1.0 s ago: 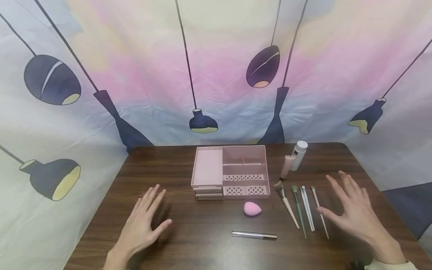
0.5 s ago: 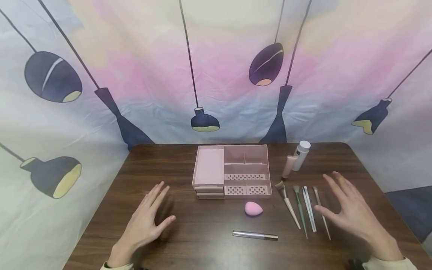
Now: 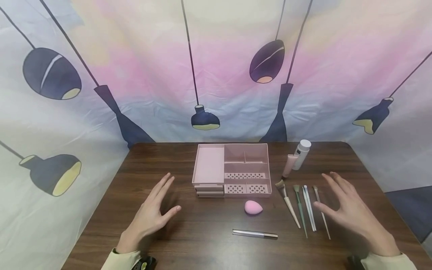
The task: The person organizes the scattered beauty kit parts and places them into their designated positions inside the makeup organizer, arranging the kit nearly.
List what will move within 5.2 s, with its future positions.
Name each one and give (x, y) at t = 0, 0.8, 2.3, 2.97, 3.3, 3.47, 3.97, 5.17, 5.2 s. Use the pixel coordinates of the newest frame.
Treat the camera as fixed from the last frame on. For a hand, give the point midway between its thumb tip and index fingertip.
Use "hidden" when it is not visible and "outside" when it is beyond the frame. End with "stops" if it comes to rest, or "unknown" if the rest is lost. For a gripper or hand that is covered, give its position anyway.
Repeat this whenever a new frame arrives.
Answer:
wide makeup brush with cream handle: (289, 204) (289, 204) (289, 204) (289, 204) (289, 205) (290, 205) (289, 204) (288, 194) (287, 193)
left hand: (171, 193) (183, 180) (192, 175) stops
right hand: (314, 189) (315, 190) (295, 191) (278, 190) (277, 193) (276, 193) (279, 195) (280, 187) (280, 186)

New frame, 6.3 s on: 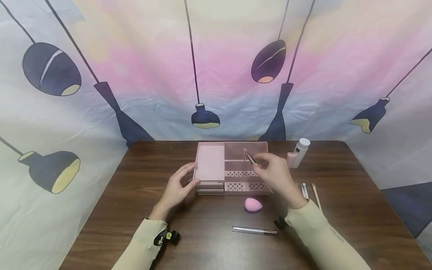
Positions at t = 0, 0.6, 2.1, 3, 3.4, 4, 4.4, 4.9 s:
wide makeup brush with cream handle: (259, 169) (242, 161) (208, 159) (200, 161) stops
right hand: (249, 162) (231, 152) (201, 146) (194, 156) (195, 152) (201, 145) (211, 143) (228, 141)

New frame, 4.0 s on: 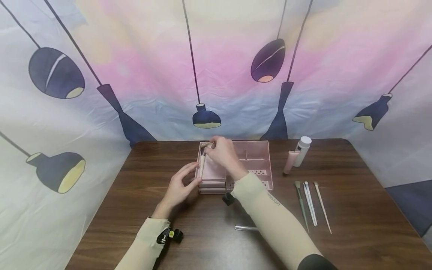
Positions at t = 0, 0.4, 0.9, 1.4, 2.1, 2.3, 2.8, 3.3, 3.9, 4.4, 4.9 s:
right hand: (202, 145) (212, 143) (228, 141) (242, 142) (260, 150) (263, 154) (272, 164) (282, 172) (293, 183) (294, 191) (293, 189)

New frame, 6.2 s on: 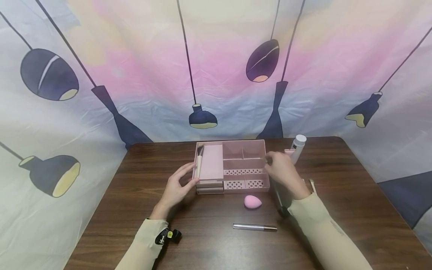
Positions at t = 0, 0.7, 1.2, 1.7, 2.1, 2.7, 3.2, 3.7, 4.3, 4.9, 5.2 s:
makeup brush with green handle: (275, 185) (254, 170) (243, 166) (232, 164) (224, 161) (216, 160) (209, 160) (207, 161) stops
right hand: (262, 161) (241, 149) (233, 144) (222, 144) (214, 141) (207, 140) (203, 142) (202, 143) (201, 147) (206, 143) (214, 142)

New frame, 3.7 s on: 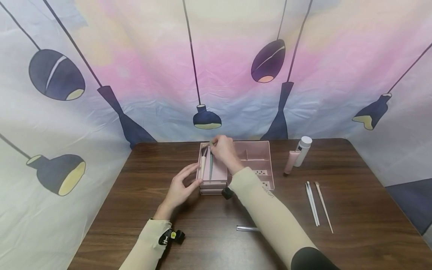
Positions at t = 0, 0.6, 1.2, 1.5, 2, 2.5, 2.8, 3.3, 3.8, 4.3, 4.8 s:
right hand: (206, 144) (205, 148) (210, 143) (218, 143) (231, 139) (244, 139) (252, 141) (261, 143) (273, 147) (285, 151) (293, 155)

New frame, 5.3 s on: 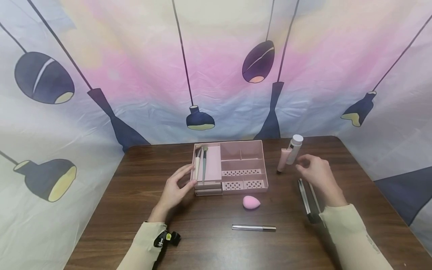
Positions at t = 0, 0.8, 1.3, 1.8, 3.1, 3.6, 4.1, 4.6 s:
thin makeup brush with beige handle: (317, 201) (317, 201) (316, 202) (316, 202) (316, 190) (307, 185) (289, 179) (272, 171)
right hand: (294, 163) (306, 179) (307, 182) (307, 183) (304, 168) (297, 159) (277, 152) (261, 146)

